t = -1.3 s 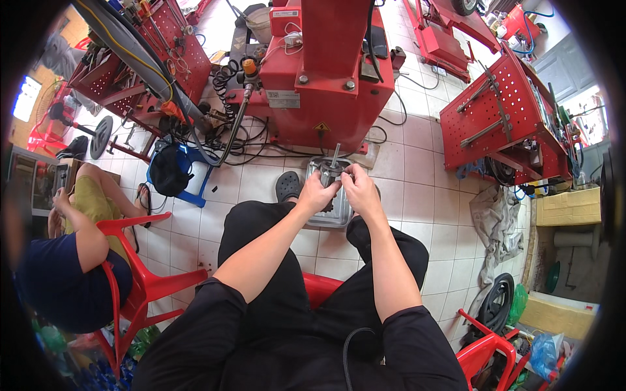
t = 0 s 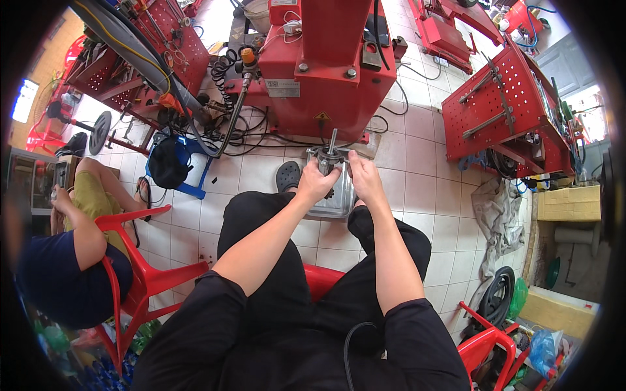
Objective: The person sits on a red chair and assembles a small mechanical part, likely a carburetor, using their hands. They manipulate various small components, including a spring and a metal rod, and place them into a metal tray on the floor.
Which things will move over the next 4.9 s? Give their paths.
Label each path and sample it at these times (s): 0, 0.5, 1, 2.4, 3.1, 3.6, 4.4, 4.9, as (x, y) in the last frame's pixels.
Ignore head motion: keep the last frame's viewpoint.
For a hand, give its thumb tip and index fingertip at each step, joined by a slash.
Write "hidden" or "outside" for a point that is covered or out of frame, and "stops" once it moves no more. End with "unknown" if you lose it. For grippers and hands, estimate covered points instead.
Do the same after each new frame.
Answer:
metal puller assembly with threaded rod: (329, 163) (329, 163) (328, 171) (319, 168) (355, 154) (352, 156) stops
left hand: (338, 168)/(331, 164) (337, 166)/(333, 164) (314, 145)/(338, 159) (299, 137)/(332, 157) (322, 145)/(328, 144) (335, 157)/(332, 145) (336, 164)/(333, 158) (336, 169)/(337, 152)
right hand: (351, 151)/(351, 173) (355, 150)/(351, 170) (368, 144)/(350, 155) (346, 156)/(352, 153) (340, 164)/(348, 153) (348, 168)/(356, 151) (352, 171)/(353, 155) (353, 169)/(357, 153)

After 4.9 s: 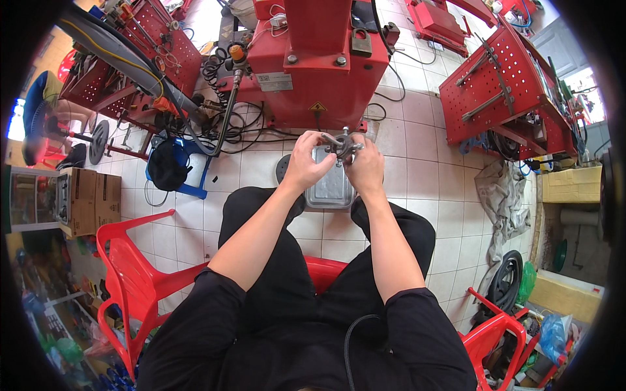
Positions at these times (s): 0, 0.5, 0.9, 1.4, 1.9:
right hand: (350, 157)/(353, 141) (337, 160)/(343, 143) stops

